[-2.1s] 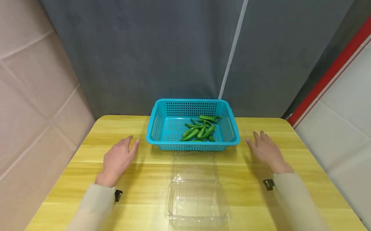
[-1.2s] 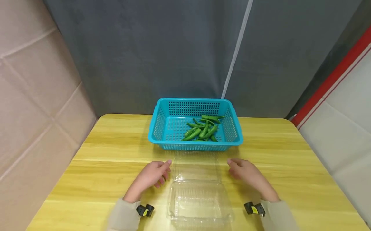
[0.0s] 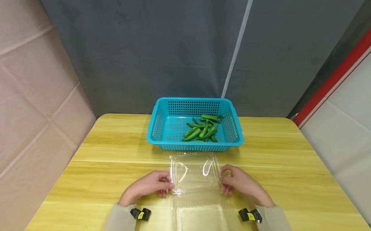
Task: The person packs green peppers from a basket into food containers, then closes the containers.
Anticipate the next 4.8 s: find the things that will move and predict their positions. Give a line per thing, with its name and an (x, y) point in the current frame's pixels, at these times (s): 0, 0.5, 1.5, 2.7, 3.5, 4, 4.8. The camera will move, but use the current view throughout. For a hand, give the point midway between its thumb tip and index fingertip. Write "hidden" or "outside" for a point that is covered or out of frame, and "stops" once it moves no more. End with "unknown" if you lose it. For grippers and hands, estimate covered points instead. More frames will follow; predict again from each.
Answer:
clear plastic clamshell container: (197, 194) (195, 190) (189, 173) stops
left hand: (171, 189) (168, 184) (164, 165) (167, 167) stops
right hand: (220, 179) (219, 179) (213, 161) (212, 162) (227, 139) (223, 126) (216, 127)

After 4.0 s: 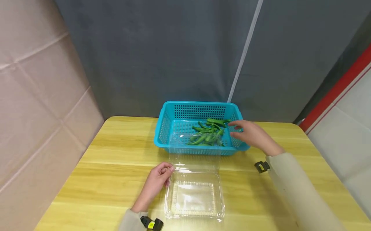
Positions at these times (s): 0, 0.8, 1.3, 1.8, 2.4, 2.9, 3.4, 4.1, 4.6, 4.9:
pair of green peppers: hidden hidden hidden hidden (211, 132) (211, 131) (213, 131) (218, 132) (217, 126) (215, 124)
right hand: (229, 130) (222, 131) (219, 133) (219, 133) (221, 136) (222, 136) (224, 134) (225, 129) (224, 126) (224, 125)

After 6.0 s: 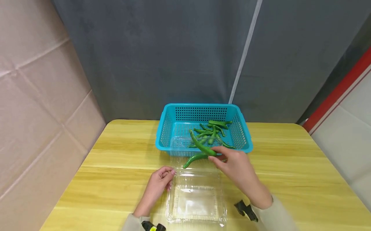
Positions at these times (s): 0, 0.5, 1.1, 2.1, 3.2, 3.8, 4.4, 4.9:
pair of green peppers: (201, 153) (190, 174) (192, 187) (191, 195) stops
right hand: (210, 156) (198, 176) (200, 188) (204, 197) (200, 196) (203, 172) (220, 142) (222, 133)

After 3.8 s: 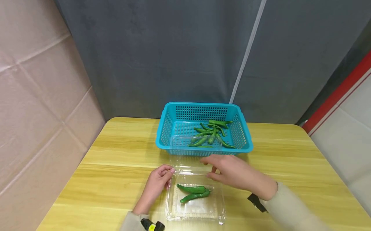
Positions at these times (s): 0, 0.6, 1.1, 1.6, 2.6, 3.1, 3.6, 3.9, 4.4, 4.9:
right hand: (203, 171) (221, 142) (223, 132) (221, 132) (221, 122) (219, 119) (217, 123) (217, 123) (217, 125) (221, 125)

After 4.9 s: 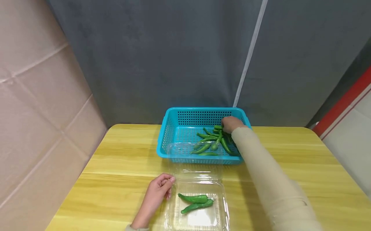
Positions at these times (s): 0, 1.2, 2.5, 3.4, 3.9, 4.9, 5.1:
two green peppers with tangled stems: (219, 128) (218, 119) (220, 113) (205, 165) (200, 179) (194, 188) (193, 193)
right hand: (225, 129) (224, 118) (231, 115) (215, 166) (209, 178) (205, 188) (204, 190)

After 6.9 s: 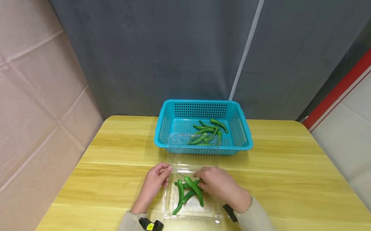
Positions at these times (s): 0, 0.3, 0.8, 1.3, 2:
right hand: (196, 183) (196, 180) (208, 151) (220, 127) (219, 113)

